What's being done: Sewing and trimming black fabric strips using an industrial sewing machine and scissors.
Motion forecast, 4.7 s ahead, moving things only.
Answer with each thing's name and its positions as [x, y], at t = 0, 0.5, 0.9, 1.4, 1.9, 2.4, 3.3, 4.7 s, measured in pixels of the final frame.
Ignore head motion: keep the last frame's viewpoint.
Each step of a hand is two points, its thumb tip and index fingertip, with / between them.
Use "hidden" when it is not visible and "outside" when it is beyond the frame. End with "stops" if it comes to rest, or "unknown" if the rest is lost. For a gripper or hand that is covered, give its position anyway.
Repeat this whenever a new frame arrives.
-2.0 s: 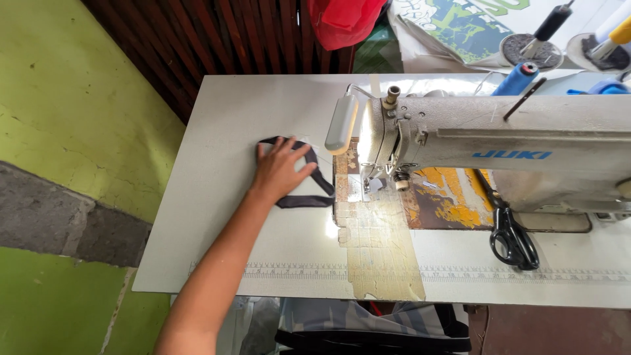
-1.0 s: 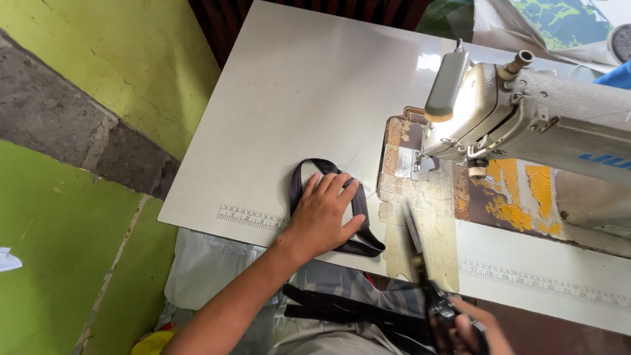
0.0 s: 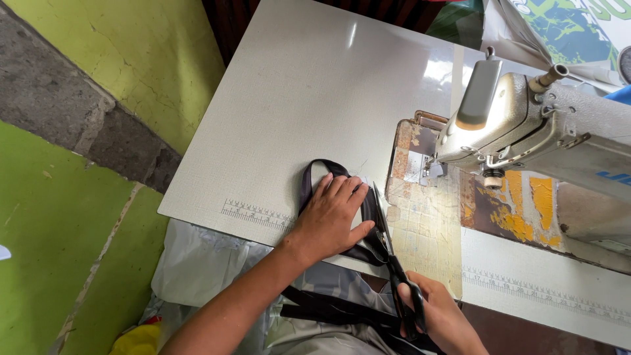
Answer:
black-handled scissors: [394, 264] [394, 268] [398, 284] [408, 283] [384, 312] [368, 292] [369, 290] [435, 269]
black fabric strip with white tip: [368, 209] [370, 213] [334, 214] [336, 221] [336, 222] [335, 223] [333, 222] [274, 151]
left hand: [373, 225]/[366, 187] [373, 226]/[368, 189] [330, 259]/[344, 227] [330, 245]/[335, 226] [334, 238]/[335, 218] [334, 239]/[333, 216] [332, 241]/[333, 218] [310, 195]/[307, 175]
right hand: [397, 283]/[402, 303] [394, 286]/[404, 305] [414, 304]/[406, 328] [420, 304]/[431, 333] [405, 345]/[369, 331] [369, 317]/[381, 333] [373, 317]/[389, 332] [422, 303]/[460, 312]

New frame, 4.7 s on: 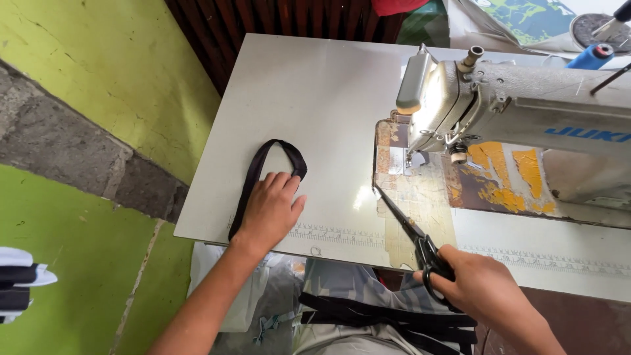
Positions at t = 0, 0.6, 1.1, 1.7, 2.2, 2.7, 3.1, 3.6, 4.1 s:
black-handled scissors: [422, 244] [404, 286] [403, 271] [407, 276] [397, 279] [396, 280] [405, 282] [556, 242] [561, 215]
black fabric strip with white tip: [264, 163] [262, 163] [276, 188] [325, 219] [326, 223] [327, 225] [328, 225] [302, 339] [377, 234]
left hand: [302, 196]/[297, 179] [297, 179]/[297, 189] [324, 191]/[323, 196] [327, 201]/[327, 204] [330, 202]/[329, 205] [331, 205]/[332, 207] [323, 216]/[326, 223] [309, 328]/[313, 329] [393, 191]/[388, 203]
right hand: [416, 277]/[452, 280] [411, 318]/[430, 320] [396, 316]/[406, 301] [398, 322]/[415, 298] [395, 326]/[414, 306] [397, 323]/[415, 310] [407, 323]/[418, 310] [544, 270]/[555, 278] [573, 246]/[573, 238]

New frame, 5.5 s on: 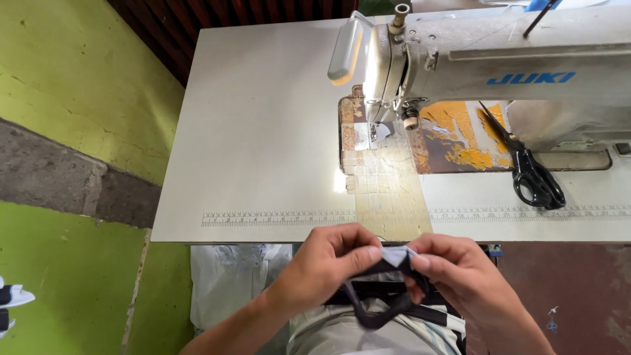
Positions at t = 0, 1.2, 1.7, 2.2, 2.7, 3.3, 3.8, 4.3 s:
black fabric strip with white tip: [383, 281] [381, 256] [377, 257] [375, 252] [361, 244] [321, 213] [306, 212] [318, 213]
left hand: [382, 255]/[381, 260] [379, 242]/[376, 246] [376, 239]/[371, 243] [371, 240]/[366, 247] [339, 200]/[337, 203] [226, 144]/[226, 141] [200, 167]/[197, 161] [213, 181]/[211, 178]
right hand: [414, 262]/[405, 268] [390, 247]/[384, 238] [385, 247]/[379, 243] [385, 242]/[380, 237] [373, 282]/[367, 274] [408, 293]/[415, 288] [410, 263]/[419, 272] [415, 251]/[434, 262]

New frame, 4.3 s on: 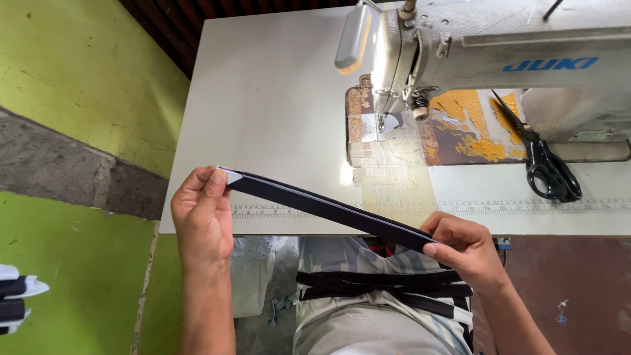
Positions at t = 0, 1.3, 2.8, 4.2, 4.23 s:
black-handled scissors: [535, 149] [535, 149] [538, 146] [466, 269] [466, 269]
black fabric strip with white tip: [325, 207] [362, 206] [347, 188] stops
left hand: [221, 175]/[219, 172] [268, 176]/[268, 186] [427, 210]/[422, 215] [419, 203]/[414, 207] [419, 203]/[414, 207]
right hand: [425, 246]/[444, 257] [446, 230]/[443, 240] [552, 183]/[565, 166] [466, 318]/[491, 312] [466, 318]/[492, 312]

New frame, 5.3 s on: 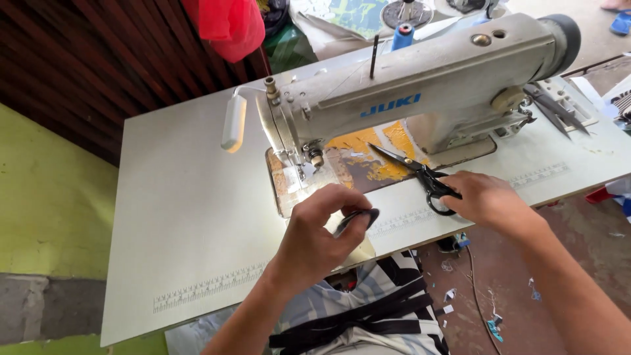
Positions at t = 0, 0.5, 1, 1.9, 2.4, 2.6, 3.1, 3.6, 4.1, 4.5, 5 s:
black fabric strip with white tip: [355, 219] [493, 104] [464, 85] stops
black fabric strip with white ends: hidden hidden hidden [361, 308] [362, 309] [359, 307] [345, 308] [325, 298] [277, 267] [232, 259] [250, 254]
left hand: [366, 217]/[370, 209] outside/[517, 2] unknown
right hand: [443, 197]/[445, 177] [467, 176]/[462, 175] [495, 131]/[491, 127] [386, 276]/[406, 279] [452, 268]/[456, 271] [532, 280]/[548, 254] [359, 310]/[377, 315] [403, 275]/[420, 286] [437, 246]/[448, 251] [385, 214]/[381, 219] [411, 194]/[406, 191]

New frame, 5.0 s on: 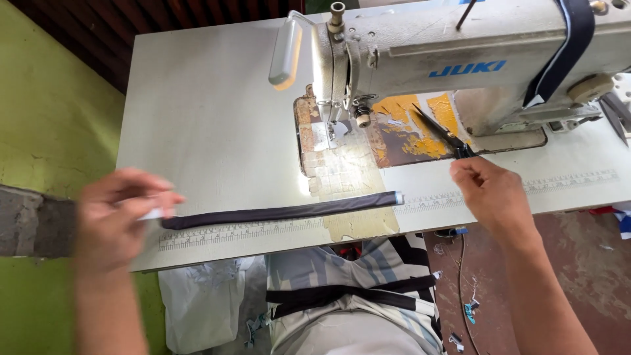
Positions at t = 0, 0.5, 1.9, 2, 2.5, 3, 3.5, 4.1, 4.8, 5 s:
black-handled scissors: [458, 147] [458, 147] [458, 147] [458, 147] [458, 147] [458, 147] [458, 147] [463, 153] [472, 158] [469, 151]
black fabric strip with white ends: [281, 212] [307, 211] [312, 211] [312, 211] [312, 210] [312, 209] [311, 209] [317, 208] [316, 207] [341, 202]
left hand: [159, 202]/[169, 191] [379, 216]/[398, 203] [378, 202]/[377, 200] [378, 202]/[378, 199] [375, 195]/[376, 194] [372, 193]/[371, 193] [372, 191]/[372, 194] [391, 201]/[387, 205] [389, 202]/[389, 203] [335, 187]/[336, 173]
right hand: [458, 176]/[450, 172] [411, 213]/[400, 201] [423, 204]/[424, 214] [424, 202]/[425, 213] [423, 198]/[425, 208] [420, 197]/[423, 207] [420, 197]/[424, 208] [494, 177]/[493, 164] [480, 189]/[491, 170] [458, 195]/[446, 178]

